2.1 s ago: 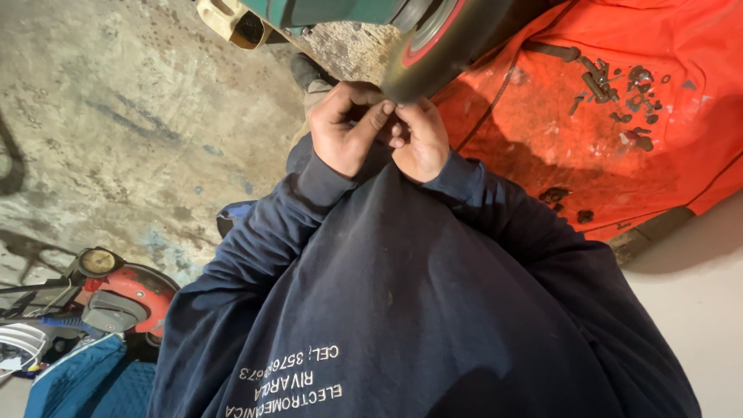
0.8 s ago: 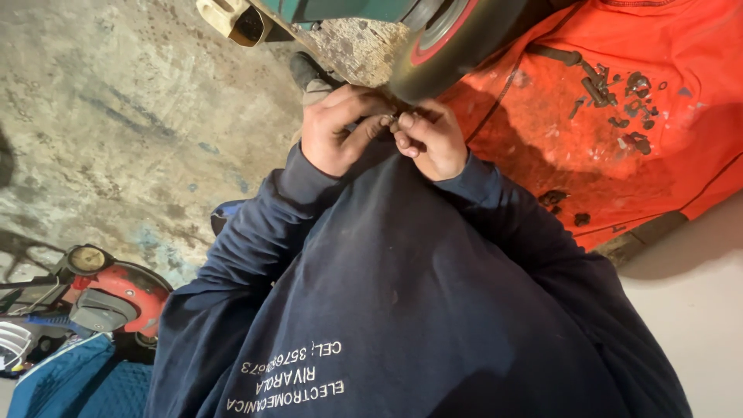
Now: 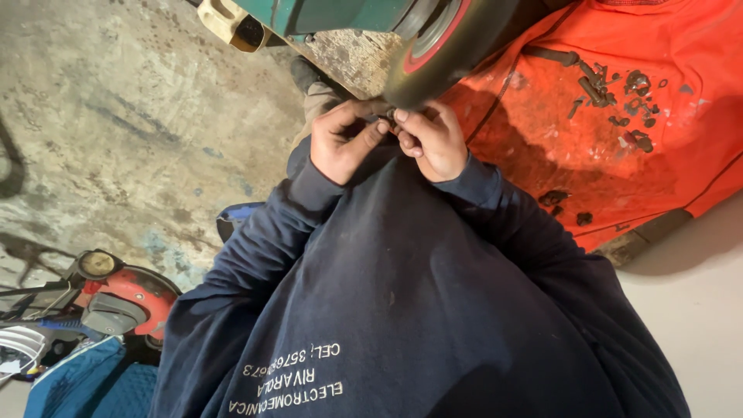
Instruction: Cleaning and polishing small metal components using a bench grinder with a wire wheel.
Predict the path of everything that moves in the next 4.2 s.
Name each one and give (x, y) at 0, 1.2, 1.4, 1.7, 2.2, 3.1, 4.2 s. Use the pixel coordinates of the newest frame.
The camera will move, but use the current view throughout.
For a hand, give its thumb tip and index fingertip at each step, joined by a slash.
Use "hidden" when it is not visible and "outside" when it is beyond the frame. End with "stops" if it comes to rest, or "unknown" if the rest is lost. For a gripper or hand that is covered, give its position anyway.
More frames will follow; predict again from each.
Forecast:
left hand: (385, 125)/(386, 108) (392, 114)/(391, 105) (389, 118)/(389, 107) (380, 129)/(383, 116) (376, 127)/(378, 116) (384, 111)/(378, 105) (382, 111)/(376, 108)
right hand: (405, 113)/(401, 115) (410, 108)/(408, 107) (406, 111)/(405, 107) (397, 122)/(398, 107) (395, 126)/(398, 121) (403, 102)/(400, 106) (403, 108)/(400, 109)

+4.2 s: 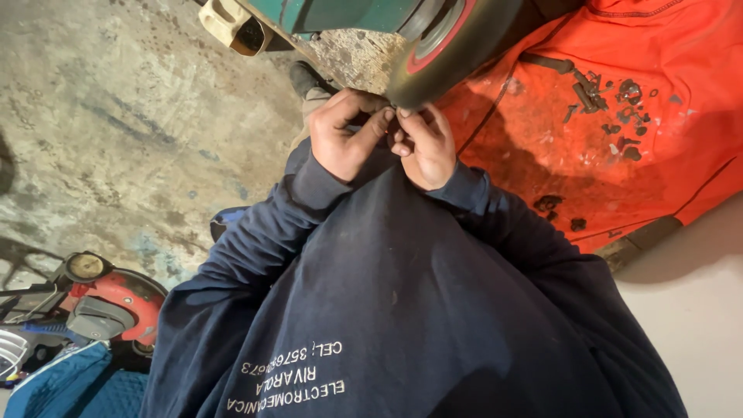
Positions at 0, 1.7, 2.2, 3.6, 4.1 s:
short dark metal bolt: hidden hidden hidden (584, 132) (511, 133)
left hand: (388, 112)/(382, 109) (375, 162)/(376, 155) (417, 151)/(438, 121) (441, 150)/(443, 133) (475, 151)/(481, 128)
right hand: (407, 110)/(404, 111) (597, 14)/(603, 16) (539, 102)/(550, 94) (588, 135)/(593, 134) (515, 138)/(516, 128)

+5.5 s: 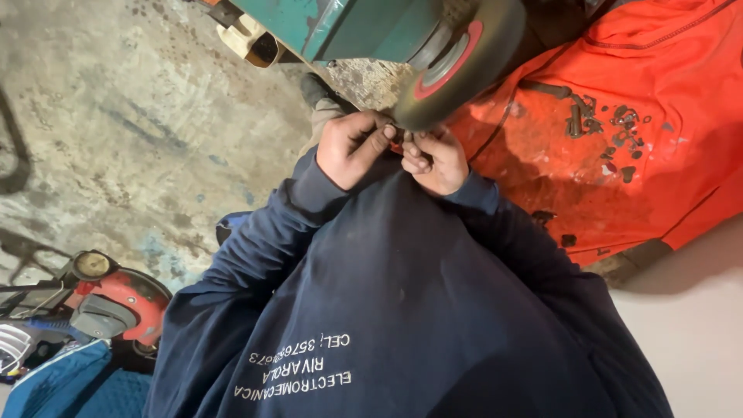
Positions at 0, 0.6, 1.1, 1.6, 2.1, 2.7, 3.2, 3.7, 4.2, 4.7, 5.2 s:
short dark metal bolt: (401, 132) (404, 128) (402, 127) (400, 127) (398, 119) (404, 122) (400, 125) (400, 117) (407, 119) (398, 117) (401, 125)
left hand: (389, 130)/(395, 132) (393, 122)/(399, 127) (391, 122)/(397, 129) (388, 124)/(390, 130) (387, 120)/(390, 114) (394, 118)/(397, 120) (386, 123)/(386, 129) (390, 120)/(394, 112) (397, 120)/(397, 117) (389, 119)/(393, 114) (385, 126)/(384, 119)
right hand: (422, 132)/(423, 138) (423, 129)/(425, 133) (422, 128)/(425, 130) (420, 124)/(411, 130) (420, 121)/(411, 129) (426, 121)/(418, 128) (417, 125)/(408, 129) (422, 118)/(413, 129) (431, 114)/(422, 125) (422, 118)/(412, 131) (421, 123)/(411, 125)

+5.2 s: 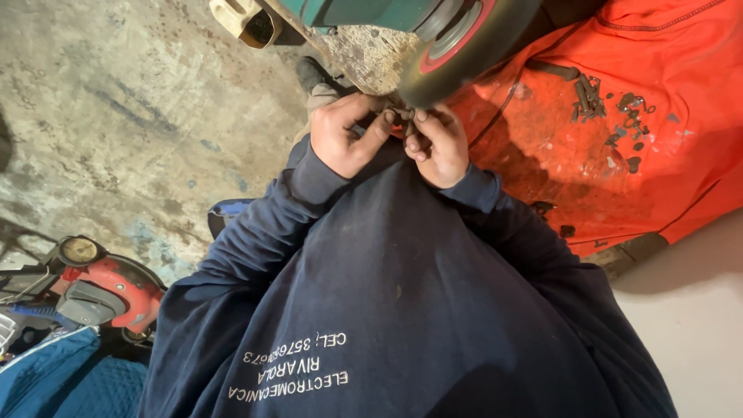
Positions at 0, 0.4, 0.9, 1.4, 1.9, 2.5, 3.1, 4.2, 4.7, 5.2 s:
left hand: (387, 117)/(385, 108) (389, 108)/(392, 101) (395, 108)/(396, 109) (394, 105)/(397, 113) (397, 108)/(400, 112) (392, 113)/(392, 107) (399, 112)/(399, 115) (400, 110)/(402, 115) (401, 111)/(403, 116) (399, 130)/(398, 120)
right hand: (423, 112)/(413, 114) (422, 107)/(414, 111) (427, 107)/(420, 110) (426, 104)/(423, 112) (432, 103)/(424, 104) (429, 107)/(421, 111) (432, 109)/(430, 111) (431, 107)/(426, 113) (434, 104)/(428, 112) (428, 115)/(423, 119)

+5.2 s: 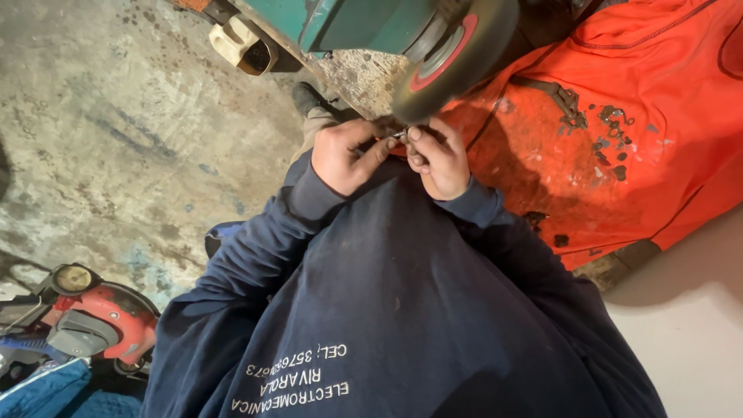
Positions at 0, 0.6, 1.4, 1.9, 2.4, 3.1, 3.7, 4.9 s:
short dark metal bolt: (399, 135) (393, 123) (396, 119) (396, 120) (407, 125) stops
left hand: (389, 143)/(388, 133) (387, 132)/(394, 135) (390, 125)/(399, 133) (391, 126)/(399, 132) (395, 132)/(395, 117) (396, 128)/(403, 130) (398, 127)/(399, 131) (395, 123)/(397, 122)
right hand: (416, 130)/(411, 133) (402, 129)/(396, 122) (406, 122)/(405, 127) (406, 122)/(405, 124) (410, 134)/(413, 127) (409, 128)/(418, 119) (413, 126)/(418, 122) (418, 122)/(411, 129)

